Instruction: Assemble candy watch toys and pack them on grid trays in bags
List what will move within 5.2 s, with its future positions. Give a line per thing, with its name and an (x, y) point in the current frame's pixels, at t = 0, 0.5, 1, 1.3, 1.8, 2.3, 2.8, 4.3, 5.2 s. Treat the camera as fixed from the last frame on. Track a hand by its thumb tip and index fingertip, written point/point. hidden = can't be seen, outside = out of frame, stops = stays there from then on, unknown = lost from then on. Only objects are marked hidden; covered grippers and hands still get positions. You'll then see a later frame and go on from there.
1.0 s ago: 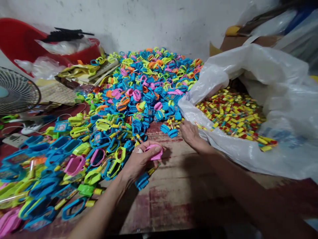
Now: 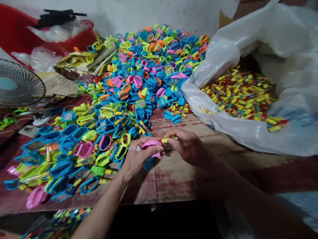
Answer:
pink toy watch: (153, 148) (156, 150) (158, 150) (118, 116) (136, 118) stops
blue toy watch: (176, 119) (176, 119) (176, 119) (176, 119) (177, 123) (177, 128) (159, 146) hidden (169, 153)
yellow candy tube: (166, 141) (172, 144) (173, 146) (126, 114) hidden hidden hidden hidden hidden
yellow candy tube: hidden hidden hidden hidden hidden (192, 128) (172, 136) (177, 142) (181, 144)
left hand: (165, 146)/(163, 142) (172, 151)/(167, 151) (174, 146)/(169, 150) (131, 115)/(125, 111) (181, 119)/(180, 116) (185, 127)/(183, 126) (172, 145)/(168, 141) unknown
right hand: (169, 139)/(165, 141) (175, 143)/(170, 147) (172, 142)/(169, 147) (187, 116)/(184, 116) (188, 119)/(185, 116) (192, 126)/(193, 129) (172, 132)/(172, 137) (179, 140)/(176, 142) (185, 142)/(182, 144)

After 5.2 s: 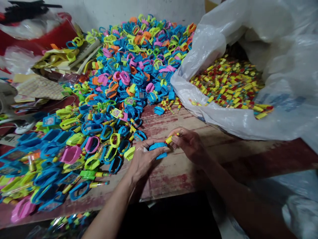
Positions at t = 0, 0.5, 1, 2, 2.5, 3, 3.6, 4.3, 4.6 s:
blue toy watch: (158, 149) (157, 150) (159, 151) (162, 145) (162, 143) (150, 129) stops
blue toy watch: (158, 110) (158, 110) (158, 110) (158, 110) (158, 110) (158, 110) (166, 118) (152, 138) (154, 139)
yellow candy tube: (170, 139) (169, 140) (172, 142) hidden hidden (161, 127) stops
yellow candy tube: hidden hidden hidden hidden hidden hidden (176, 115) (167, 132) (169, 134)
left hand: (170, 147)/(166, 144) (170, 149)/(166, 145) (171, 149)/(168, 148) (163, 147)/(168, 135) (160, 147)/(166, 132) (147, 111)/(150, 109) (166, 119)/(164, 118) (162, 137)/(160, 134) (167, 139)/(163, 135)
right hand: (172, 137)/(169, 140) (170, 140)/(168, 142) (172, 141)/(171, 144) (168, 148)/(169, 148) (167, 147)/(164, 142) (172, 109)/(171, 109) (178, 117)/(173, 113) (168, 133)/(162, 130) (171, 134)/(165, 133)

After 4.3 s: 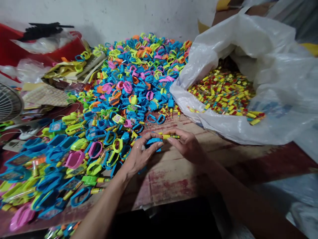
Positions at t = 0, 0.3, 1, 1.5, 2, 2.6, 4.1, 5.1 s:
blue toy watch: (154, 143) (156, 143) (157, 148) (159, 148) (159, 151) (161, 154) (143, 142) hidden
yellow candy tube: (168, 137) (170, 139) (170, 144) (172, 143) (172, 146) (172, 149) (153, 139) hidden
left hand: (164, 142)/(162, 139) (168, 143)/(164, 139) (167, 147)/(164, 144) (169, 147)/(168, 145) (170, 151)/(168, 147) (172, 154)/(170, 150) (150, 142)/(151, 138) (169, 121)/(167, 118)
right hand: (168, 138)/(163, 135) (172, 139)/(166, 138) (173, 144)/(166, 143) (175, 144)/(171, 146) (174, 144)/(174, 149) (174, 145)/(174, 152) (172, 125)/(171, 128) (168, 122)/(169, 121)

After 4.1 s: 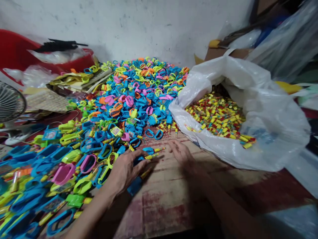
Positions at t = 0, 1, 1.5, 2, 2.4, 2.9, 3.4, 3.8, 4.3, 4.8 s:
blue toy watch: (158, 134) (163, 137) (159, 139) (151, 150) (152, 161) (152, 157) (151, 169) (155, 174) (157, 178) (149, 162)
yellow candy tube: hidden hidden hidden (167, 148) (163, 162) (162, 162) (165, 164) (166, 168) (168, 177) (159, 159)
left hand: (147, 160)/(149, 156) (167, 138)/(165, 134) (165, 146)/(162, 139) (160, 150)/(155, 147) (155, 167)/(158, 152) (159, 155)/(158, 154) (154, 168)/(157, 170) (159, 172)/(161, 169) (166, 176)/(162, 180) (148, 136)/(146, 139)
right hand: (170, 143)/(168, 145) (165, 138)/(166, 138) (164, 140)/(160, 138) (167, 151)/(162, 149) (157, 167)/(153, 165) (160, 164)/(155, 162) (166, 168)/(160, 166) (167, 170)/(160, 168) (171, 177)/(162, 177) (177, 135)/(173, 134)

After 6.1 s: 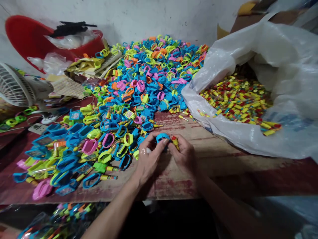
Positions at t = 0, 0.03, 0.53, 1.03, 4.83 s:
blue toy watch: (162, 139) (160, 140) (158, 153) (161, 159) hidden
yellow candy tube: (175, 141) (173, 144) (168, 147) (169, 151) hidden
left hand: (167, 138)/(166, 137) (165, 139)/(165, 137) (162, 151)/(164, 151) (165, 157)/(165, 156) unknown
right hand: (167, 142)/(166, 143) (165, 143)/(165, 144) (171, 148)/(164, 148) (172, 152)/(163, 150) outside

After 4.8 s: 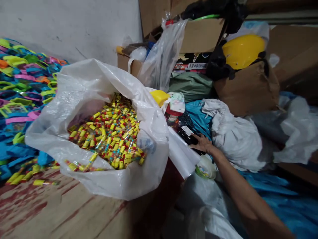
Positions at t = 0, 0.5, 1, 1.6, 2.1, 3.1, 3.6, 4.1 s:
black plastic grid tray: (187, 135) (189, 133) outside hidden hidden hidden hidden hidden
right hand: (190, 146)/(194, 135) (188, 141)/(198, 130) outside/(138, 224) unknown

